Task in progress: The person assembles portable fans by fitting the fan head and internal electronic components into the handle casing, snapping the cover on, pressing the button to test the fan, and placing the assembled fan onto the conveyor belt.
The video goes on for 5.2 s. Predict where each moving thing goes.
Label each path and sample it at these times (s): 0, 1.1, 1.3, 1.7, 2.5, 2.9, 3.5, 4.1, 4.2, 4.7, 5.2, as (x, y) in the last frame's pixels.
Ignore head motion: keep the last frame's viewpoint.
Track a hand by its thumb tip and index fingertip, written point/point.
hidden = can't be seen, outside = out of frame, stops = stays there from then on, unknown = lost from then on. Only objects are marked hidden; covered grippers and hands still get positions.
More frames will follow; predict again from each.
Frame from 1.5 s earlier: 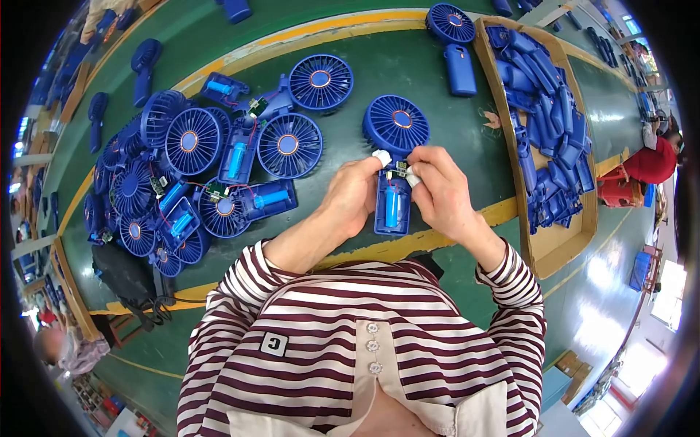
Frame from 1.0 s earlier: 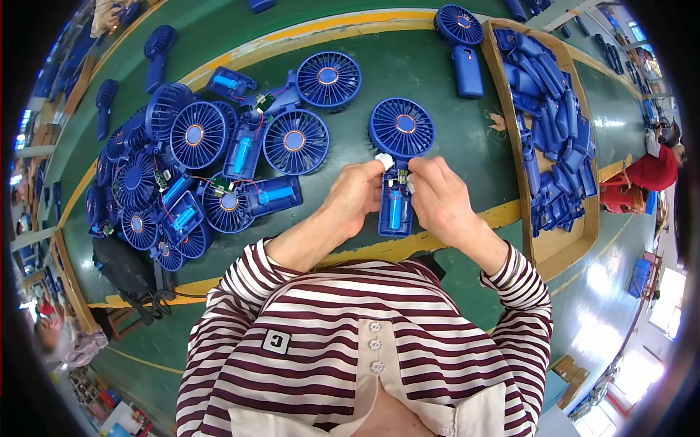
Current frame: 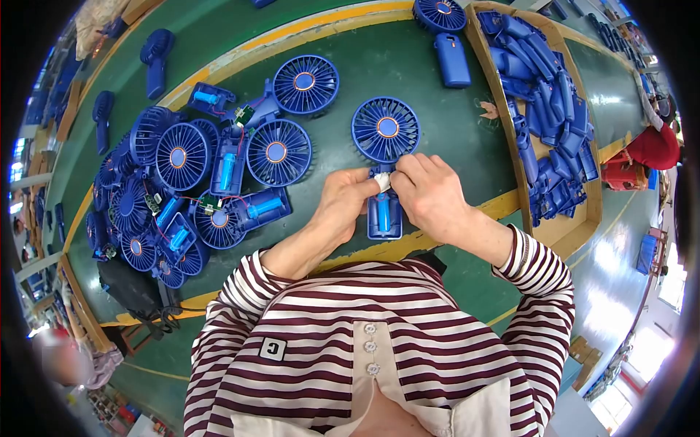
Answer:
blue portable fan: (385, 164) (345, 155) (347, 152) (354, 152) (385, 155) (389, 152) (389, 154) (384, 150) (379, 146) (372, 146) (380, 146)
blue handle cover: hidden hidden hidden (550, 93) (445, 185) (402, 190) (398, 187) (397, 186) (394, 184) (388, 190) (395, 185)
left hand: (382, 179)/(391, 181) (384, 172)/(392, 166) (384, 170)/(393, 168) (383, 167)/(392, 166) (382, 169)/(395, 168) (368, 145)/(388, 154) (372, 146)/(392, 156) (386, 158)/(395, 164) (387, 155)/(399, 158) (392, 166)/(406, 172) (405, 178)/(409, 157)
right hand: (404, 193)/(406, 188) (495, 168)/(499, 153) (575, 129)/(573, 124) (559, 102)/(567, 100) (440, 217)/(461, 176) (398, 217)/(417, 174) (390, 213)/(409, 173) (387, 218)/(416, 179) (395, 210)/(422, 177) (388, 200)/(389, 189) (392, 200)/(388, 183)

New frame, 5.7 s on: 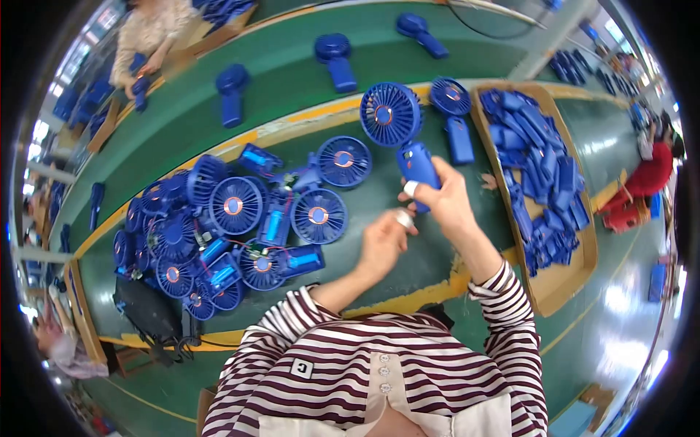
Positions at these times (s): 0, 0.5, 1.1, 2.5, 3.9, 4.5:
blue portable fan: (404, 142) (311, 60) (320, 56) stops
blue handle cover: (419, 175) (321, 68) (334, 68) stops
round blue fan head: (343, 161) (343, 161) (344, 163) (486, 221) (432, 210) (402, 183)
blue handle casing with battery: (300, 178) (300, 178) (300, 178) (396, 241) (399, 265) (379, 252)
left hand: (402, 221)/(412, 216) (413, 233)/(404, 238) (423, 249)/(422, 250) (404, 243)/(409, 230) (425, 247)/(423, 246) (397, 209)/(403, 223)
right hand: (410, 186)/(411, 173) (295, 82)/(303, 59) (335, 185)/(352, 133) (499, 223)/(516, 193) (435, 187)/(429, 180) (430, 242)/(436, 223)

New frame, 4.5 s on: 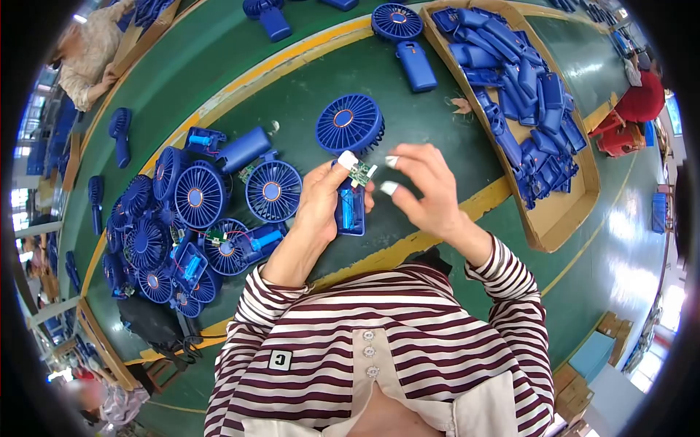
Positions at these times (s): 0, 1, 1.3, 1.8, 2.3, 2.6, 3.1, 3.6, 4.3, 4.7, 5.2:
round blue fan head: (350, 125) (356, 127) (360, 135) (345, 139) (345, 138) (344, 139) (345, 142) (347, 144) (350, 139) (318, 122) (330, 134)
blue handle casing with battery: (350, 205) (372, 203) (376, 210) (367, 214) (365, 214) (365, 215) (361, 218) (363, 218) (367, 214) (361, 192) (358, 203)
left hand: (347, 155)/(359, 169) (347, 167)/(365, 165) (350, 173)/(359, 183) (335, 173)/(354, 173) (332, 175)/(354, 172) (333, 173)/(352, 174) (348, 184)/(359, 188) (356, 193)/(364, 192) (357, 182)/(366, 180) (344, 165)/(351, 155) (356, 178)/(361, 170)
right hand: (394, 185)/(394, 162) (387, 193)/(385, 189) (386, 191)/(385, 184) (379, 178)/(368, 176) (374, 185)/(363, 176) (371, 183)/(361, 177) (371, 199)/(360, 184) (373, 204)/(363, 189) (374, 189)/(368, 182) (381, 194)/(383, 162) (383, 205)/(381, 167)

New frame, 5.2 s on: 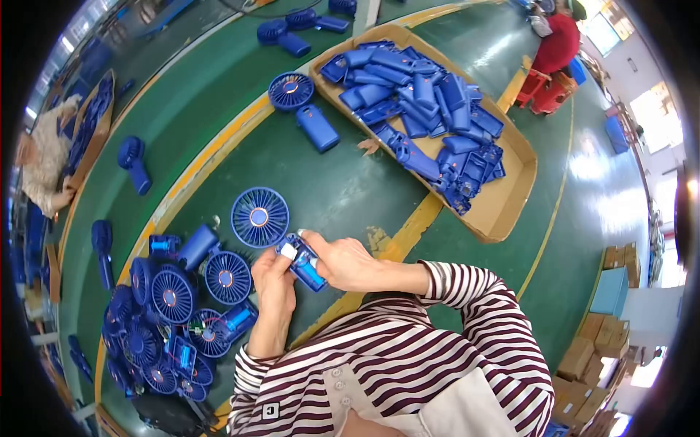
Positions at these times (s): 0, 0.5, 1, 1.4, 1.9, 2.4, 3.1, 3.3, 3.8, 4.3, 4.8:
round blue fan head: (259, 216) (268, 215) (287, 204) (291, 202) (294, 200) (293, 202) (279, 201) (281, 201) (262, 156) (189, 109) (202, 89)
blue handle casing with battery: (305, 265) (309, 261) (335, 254) (335, 253) (337, 249) (336, 250) (333, 254) (334, 251) (316, 194) (212, 116) (224, 102)
blue handle cover: hidden (415, 88) (426, 93) (353, 243) (336, 248) (336, 249) (333, 254) (334, 250) (316, 194) (212, 116) (224, 102)
left hand: (289, 249)/(292, 240) (291, 253)/(298, 243) (289, 247)/(299, 243) (272, 239)/(290, 238) (265, 237)/(290, 237) (288, 242)/(298, 241) (283, 244)/(294, 238) (293, 248)/(296, 235) (269, 239)/(277, 227) (299, 247)/(300, 245) (311, 259)/(310, 260)
right hand: (319, 263)/(307, 232) (415, 95)/(435, 97) (393, 126)/(412, 104) (324, 281)/(319, 238) (308, 283)/(306, 246) (310, 284)/(304, 246) (296, 267)/(295, 264) (304, 268)/(301, 259) (277, 222)/(278, 211) (180, 146)/(175, 124) (195, 274)/(180, 238)

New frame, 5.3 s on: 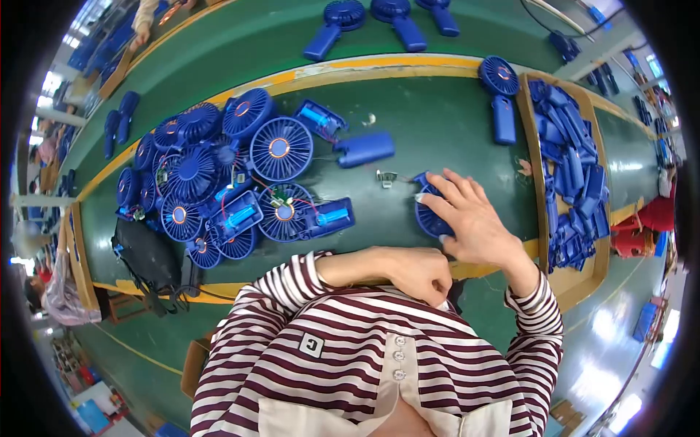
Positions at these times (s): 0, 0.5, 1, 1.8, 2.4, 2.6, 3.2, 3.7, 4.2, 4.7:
round blue fan head: (440, 212) (505, 218) (498, 216) (520, 179) (468, 175) (462, 171) (445, 152) (455, 173) (458, 171) (437, 148)
blue handle casing with battery: (364, 150) (421, 200) (410, 200) (414, 210) (424, 227) (423, 225) (407, 218) (408, 235) (414, 234) (424, 220)
left hand: (440, 305)/(438, 301) (423, 223)/(442, 193) (410, 211)/(424, 202) (438, 205)/(447, 204) (455, 235)/(454, 219) (451, 231)/(454, 217) (442, 187)/(441, 196) (436, 200)/(443, 207) (441, 200)/(449, 209) (431, 182)/(444, 185)
right hand: (453, 234)/(429, 198) (505, 241)/(519, 209) (498, 232)/(531, 189) (544, 186)/(543, 165) (494, 151)/(480, 144) (485, 146)/(474, 146) (488, 173)/(493, 158) (454, 209)/(458, 196) (458, 223)/(464, 210) (448, 218)/(452, 212)

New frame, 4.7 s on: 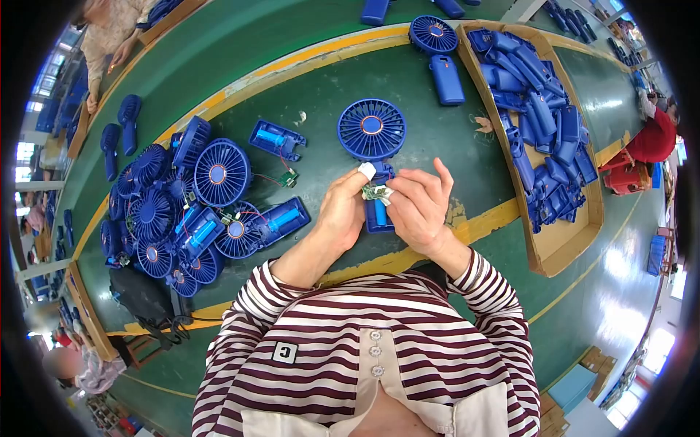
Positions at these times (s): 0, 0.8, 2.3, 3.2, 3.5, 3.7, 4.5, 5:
round blue fan head: (371, 129) (369, 139) (363, 141) (375, 141) (377, 139) (380, 141) (380, 141) (352, 114)
blue handle casing with battery: (380, 205) (378, 214) (371, 218) (371, 218) (371, 217) (371, 217) (380, 220) (377, 189)
left hand: (367, 167)/(382, 167) (359, 169)/(377, 171) (373, 189)/(380, 185) (370, 189)/(377, 182) (369, 185)/(376, 182) (366, 179)/(373, 175) (380, 188)/(386, 179) (370, 162)/(373, 154)
right hand: (395, 200)/(394, 194) (400, 189)/(393, 179) (387, 198)/(381, 189) (384, 201)/(389, 193) (385, 200)/(389, 190) (388, 200)/(391, 190) (395, 200)/(395, 191) (407, 198)/(413, 149)

